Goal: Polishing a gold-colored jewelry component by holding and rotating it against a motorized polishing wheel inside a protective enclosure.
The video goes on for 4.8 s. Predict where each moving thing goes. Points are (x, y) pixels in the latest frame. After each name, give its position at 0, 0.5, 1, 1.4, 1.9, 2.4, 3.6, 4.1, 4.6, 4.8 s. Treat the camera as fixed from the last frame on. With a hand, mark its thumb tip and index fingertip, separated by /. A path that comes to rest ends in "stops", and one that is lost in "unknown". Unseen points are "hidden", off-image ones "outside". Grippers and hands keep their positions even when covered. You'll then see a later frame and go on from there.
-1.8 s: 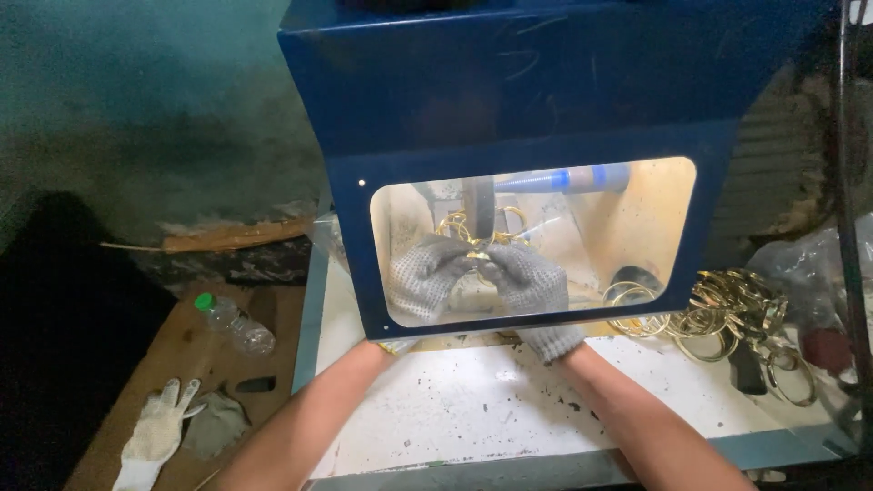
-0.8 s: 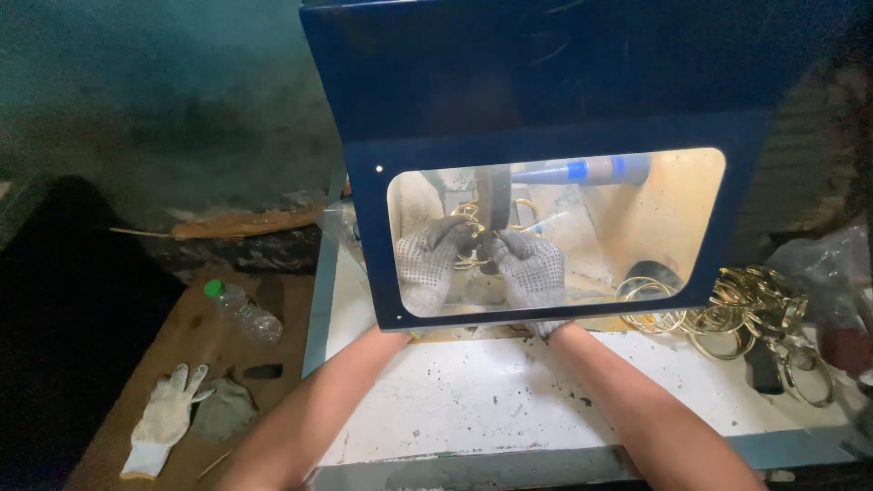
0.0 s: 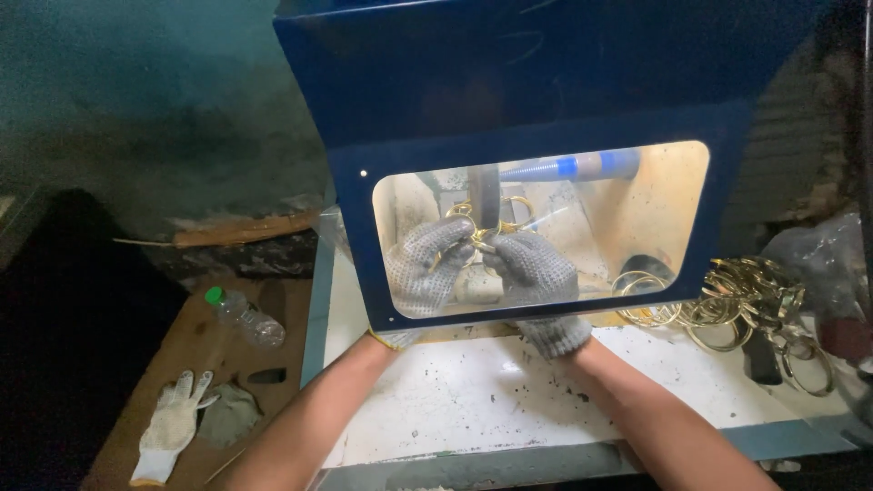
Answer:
left hand: (475, 249)/(472, 223) (478, 231)/(465, 205) (458, 230)/(446, 190) (451, 221)/(430, 187) (481, 248)/(466, 209) (471, 226)/(450, 182) (466, 232)/(459, 201) (476, 222)/(458, 179) (463, 224)/(445, 185) (459, 223)/(438, 183)
right hand: (490, 255)/(487, 253) (493, 237)/(499, 231) (490, 231)/(494, 227) (479, 241)/(483, 236) (489, 241)/(484, 232) (487, 238)/(489, 230) (481, 260)/(489, 235) (493, 235)/(492, 230) (483, 231)/(484, 228) (482, 238)/(488, 236)

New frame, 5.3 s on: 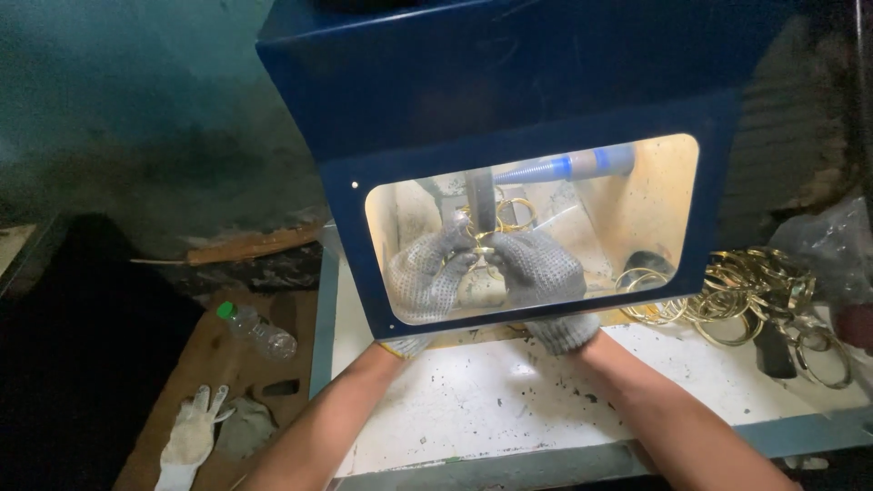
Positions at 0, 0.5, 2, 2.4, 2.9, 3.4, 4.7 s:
left hand: (478, 255)/(476, 237) (473, 228)/(452, 192) (481, 236)/(460, 194) (484, 230)/(465, 191) (470, 231)/(450, 194) (474, 237)/(444, 194) (473, 209)/(443, 181)
right hand: (473, 273)/(492, 229) (497, 246)/(498, 230) (464, 278)/(468, 261) (465, 276)/(470, 259) (457, 269)/(468, 250) (454, 268)/(463, 252) (452, 274)/(464, 263)

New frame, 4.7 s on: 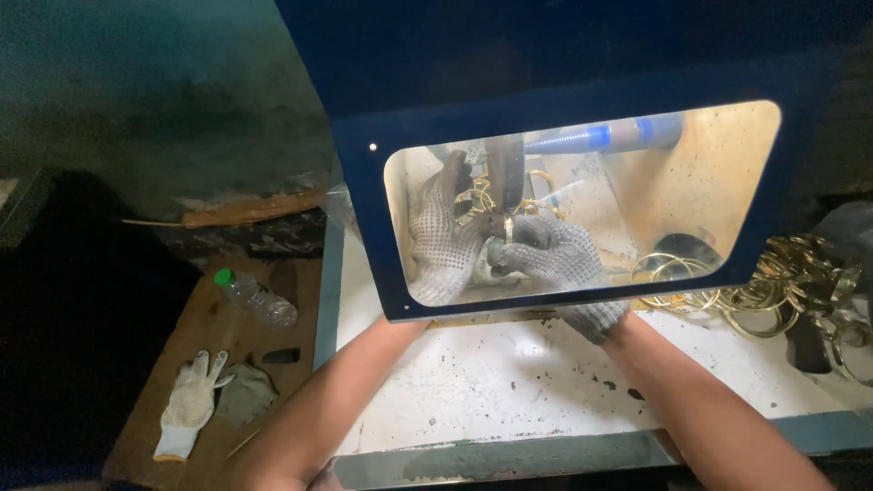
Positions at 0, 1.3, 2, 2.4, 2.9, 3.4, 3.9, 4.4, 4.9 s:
left hand: (496, 179)/(463, 147) (489, 200)/(466, 157) (489, 196)/(453, 154) (496, 220)/(470, 172) (487, 228)/(483, 151) (517, 196)/(476, 157) (517, 198)/(475, 149) (503, 195)/(464, 142) (503, 193)/(466, 146)
right hand: (471, 251)/(484, 239) (479, 235)/(493, 227) (476, 244)/(486, 234) (474, 275)/(476, 252) (484, 258)/(489, 243) (475, 254)/(488, 236) (480, 245)/(493, 230) (482, 239)/(489, 236) (485, 236)/(491, 237)

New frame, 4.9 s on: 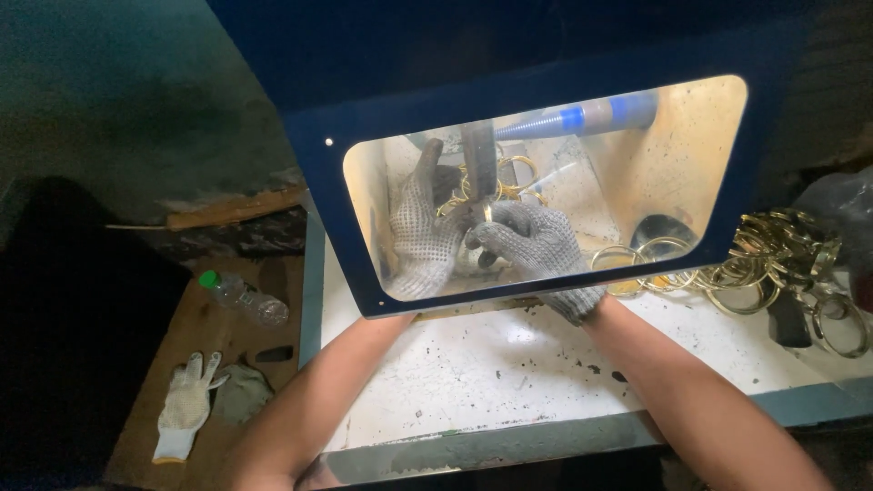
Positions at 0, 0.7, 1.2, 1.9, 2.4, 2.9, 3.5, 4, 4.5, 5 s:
left hand: (479, 183)/(440, 136) (471, 176)/(437, 143) (468, 171)/(439, 148) (451, 129)/(451, 151) (474, 182)/(435, 140) (437, 127)/(455, 153) (469, 181)/(436, 139) (466, 184)/(432, 142) (465, 181)/(434, 138) (463, 177)/(434, 139)
right hand: (462, 228)/(470, 228) (457, 234)/(469, 228) (458, 239)/(469, 237) (533, 209)/(465, 218) (531, 166)/(482, 202) (522, 188)/(462, 217) (507, 162)/(462, 215) (510, 168)/(463, 194) (518, 176)/(468, 205) (544, 194)/(464, 204)

